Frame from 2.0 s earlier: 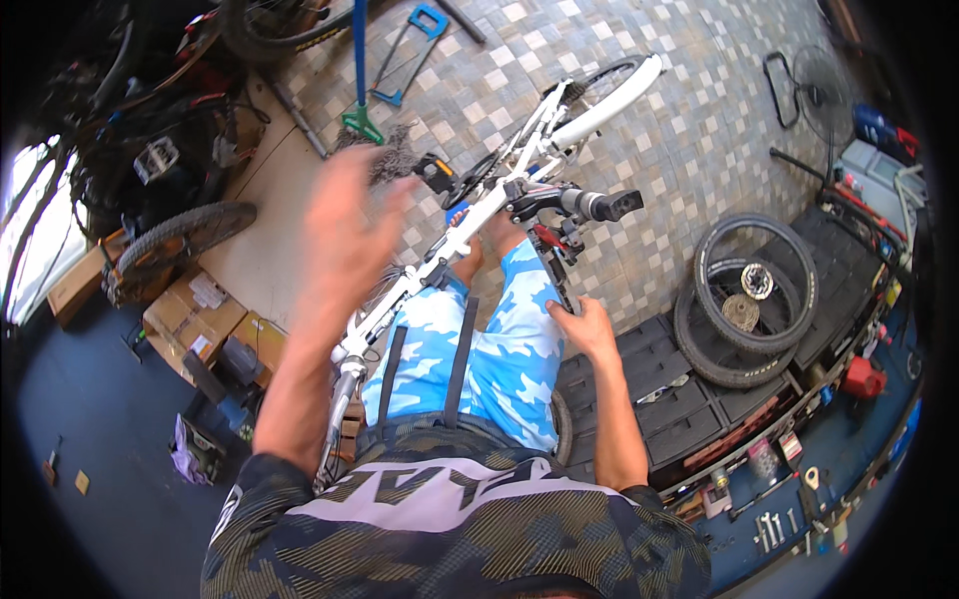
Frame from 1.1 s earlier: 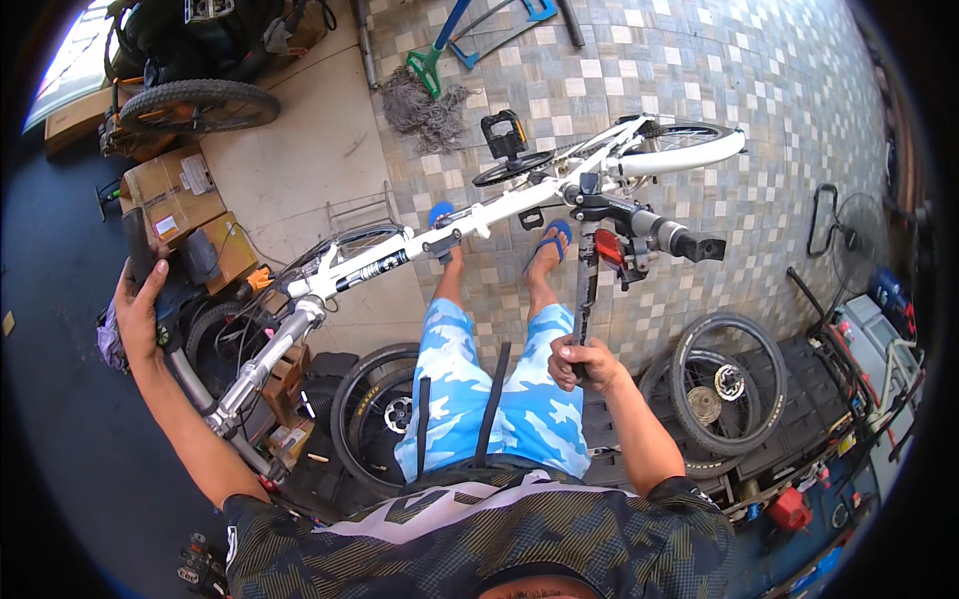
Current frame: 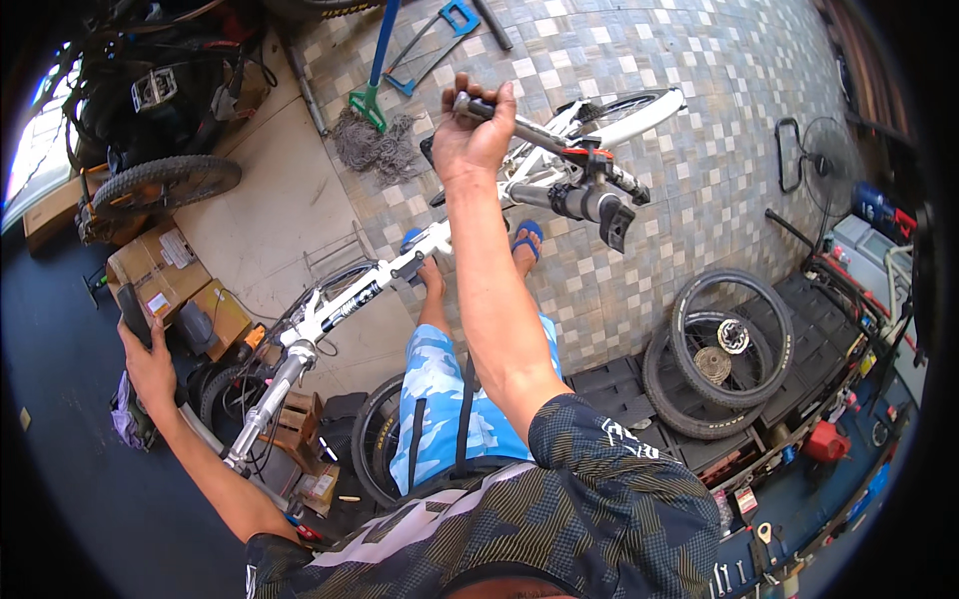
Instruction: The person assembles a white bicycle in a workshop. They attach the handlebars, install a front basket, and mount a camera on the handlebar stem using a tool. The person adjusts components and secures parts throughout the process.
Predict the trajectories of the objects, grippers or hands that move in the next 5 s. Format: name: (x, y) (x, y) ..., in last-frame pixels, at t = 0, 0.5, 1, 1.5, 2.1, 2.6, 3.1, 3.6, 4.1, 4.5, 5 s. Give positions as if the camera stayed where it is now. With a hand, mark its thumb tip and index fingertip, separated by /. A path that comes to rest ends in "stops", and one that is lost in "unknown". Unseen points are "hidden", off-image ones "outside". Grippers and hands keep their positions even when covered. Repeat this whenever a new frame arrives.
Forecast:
white folding bicycle: (437, 240) (408, 261) (429, 231) (434, 224) (414, 223) (423, 225) (422, 222) (426, 220) (430, 227) (421, 226) (406, 235)
long-handled metal clamp tool with red and black jaws: (548, 141) (525, 132) (502, 209) (603, 234) (571, 113) (553, 221) (547, 237) (549, 251) (573, 245) (587, 104) (599, 102)
left hand: (150, 318)/(127, 312) (155, 319)/(131, 313) (133, 299)/(105, 293) (136, 305)/(114, 295) (156, 300)/(130, 291) (135, 273)/(108, 274) (124, 275)/(105, 281) (125, 282)/(104, 287) (132, 312)/(109, 307) (142, 303)/(117, 298) (145, 285)/(121, 275)
right hand: (516, 89)/(490, 94) (467, 66)/(445, 75) (441, 303)/(467, 317) (689, 226)/(675, 223) (482, 60)/(495, 58) (560, 343)/(564, 332) (569, 311)/(573, 282) (559, 311)/(573, 315) (595, 312)/(608, 310) (564, 32)/(556, 38) (524, 16)/(543, 26)

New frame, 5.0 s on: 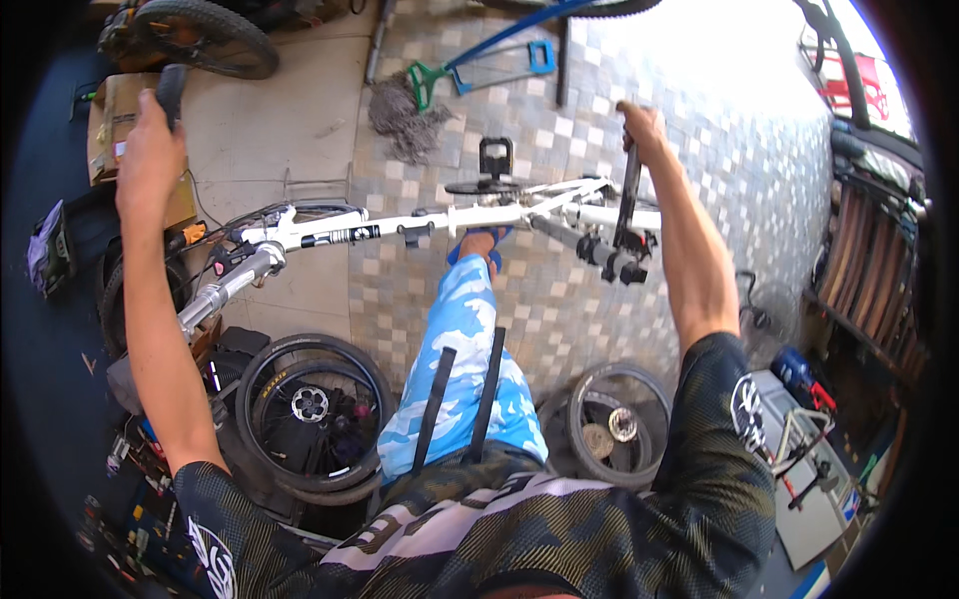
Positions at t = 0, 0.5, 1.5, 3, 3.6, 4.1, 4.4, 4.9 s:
white folding bicycle: (447, 220) (436, 216) (370, 207) (424, 210) (419, 204) (431, 204) (424, 204) (432, 206)
long-handled metal clamp tool with red and black jaws: (628, 198) (597, 195) (527, 181) (562, 279) (533, 226) (538, 281) (529, 277) (573, 276)
left hand: (169, 121)/(149, 94) (177, 108)/(162, 70) (138, 94)/(122, 83) (124, 100)/(117, 76) (138, 98)/(128, 84) (138, 96)/(129, 76) (129, 90)/(122, 72) (129, 108)/(117, 88)
right hand: (616, 106)/(623, 122) (579, 111)/(585, 120) (390, 182)/(414, 181) (649, 276)/(642, 292) (450, 317)/(452, 313) (467, 331)/(483, 306) (554, 323)/(530, 295) (641, 254)/(638, 263)

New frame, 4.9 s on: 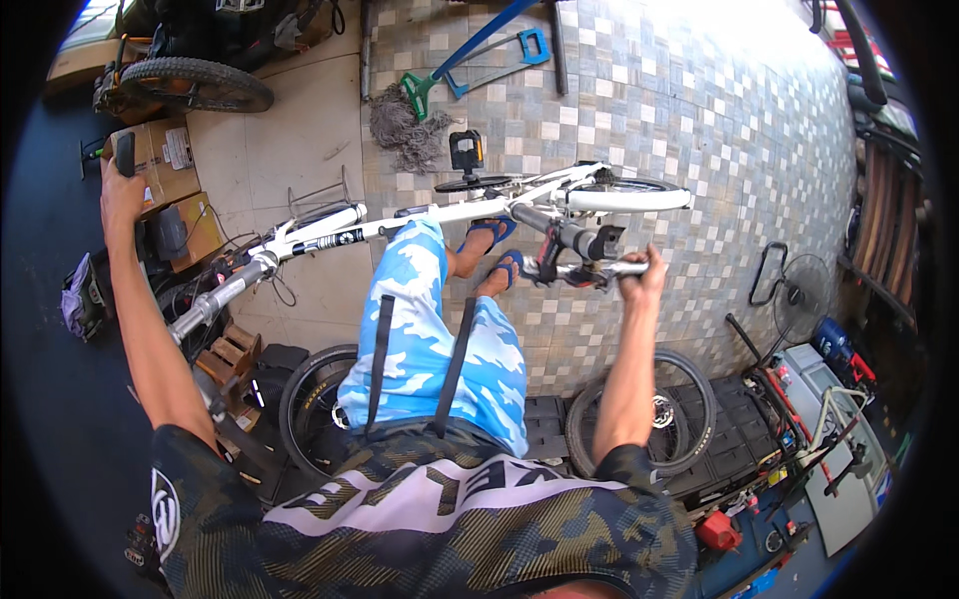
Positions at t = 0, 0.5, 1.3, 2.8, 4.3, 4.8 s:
white folding bicycle: (432, 216) (404, 227) (434, 215) (491, 203) (500, 209) (500, 209)
long-handled metal clamp tool with red and black jaws: (581, 271) (522, 231) (526, 275) (557, 302) (533, 216) (567, 216)
left hand: (136, 171)/(122, 154) (144, 169)/(129, 154) (150, 165)/(131, 147) (539, 219)/(520, 260) (423, 162)/(437, 153) (511, 215)/(506, 193)
right hand: (650, 242)/(648, 252) (457, 300)/(458, 293) (493, 317)/(494, 322) (635, 328)/(622, 323) (394, 204)/(412, 141) (663, 248)/(663, 243)

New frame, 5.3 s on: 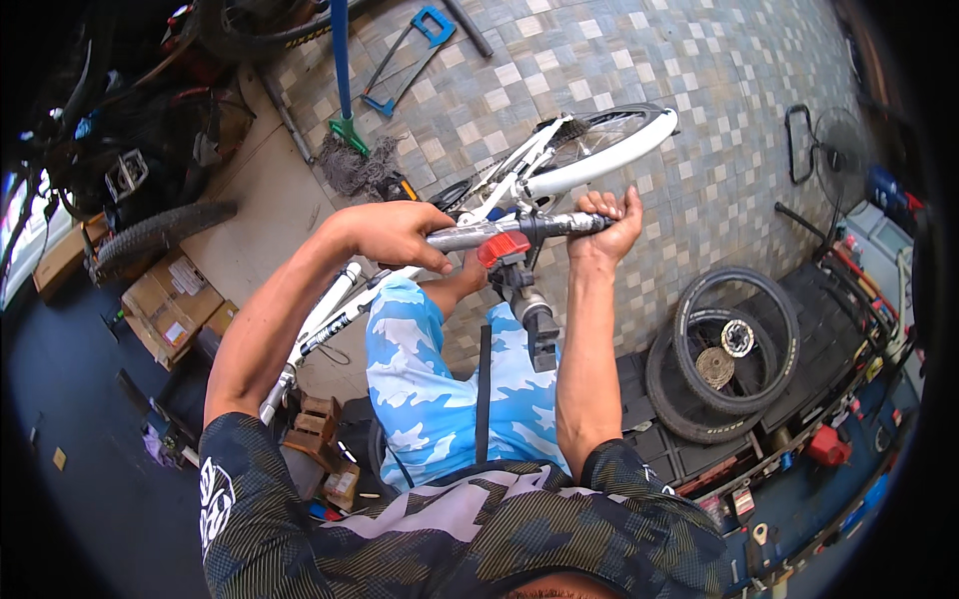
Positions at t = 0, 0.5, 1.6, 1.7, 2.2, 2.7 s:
long-handled metal clamp tool with red and black jaws: (506, 231) (470, 310) (493, 340) (492, 340) (487, 332) (481, 325)
left hand: (445, 273)/(441, 253) (529, 330)/(535, 350) (476, 256)/(425, 268) (469, 255)/(428, 262) (446, 237)/(407, 234) (454, 235)/(427, 249)
right hand: (638, 189)/(622, 208) (336, 233)/(361, 246) (560, 365)/(534, 373) (561, 358)/(534, 370) (537, 351)/(521, 367) (533, 339)/(528, 360)

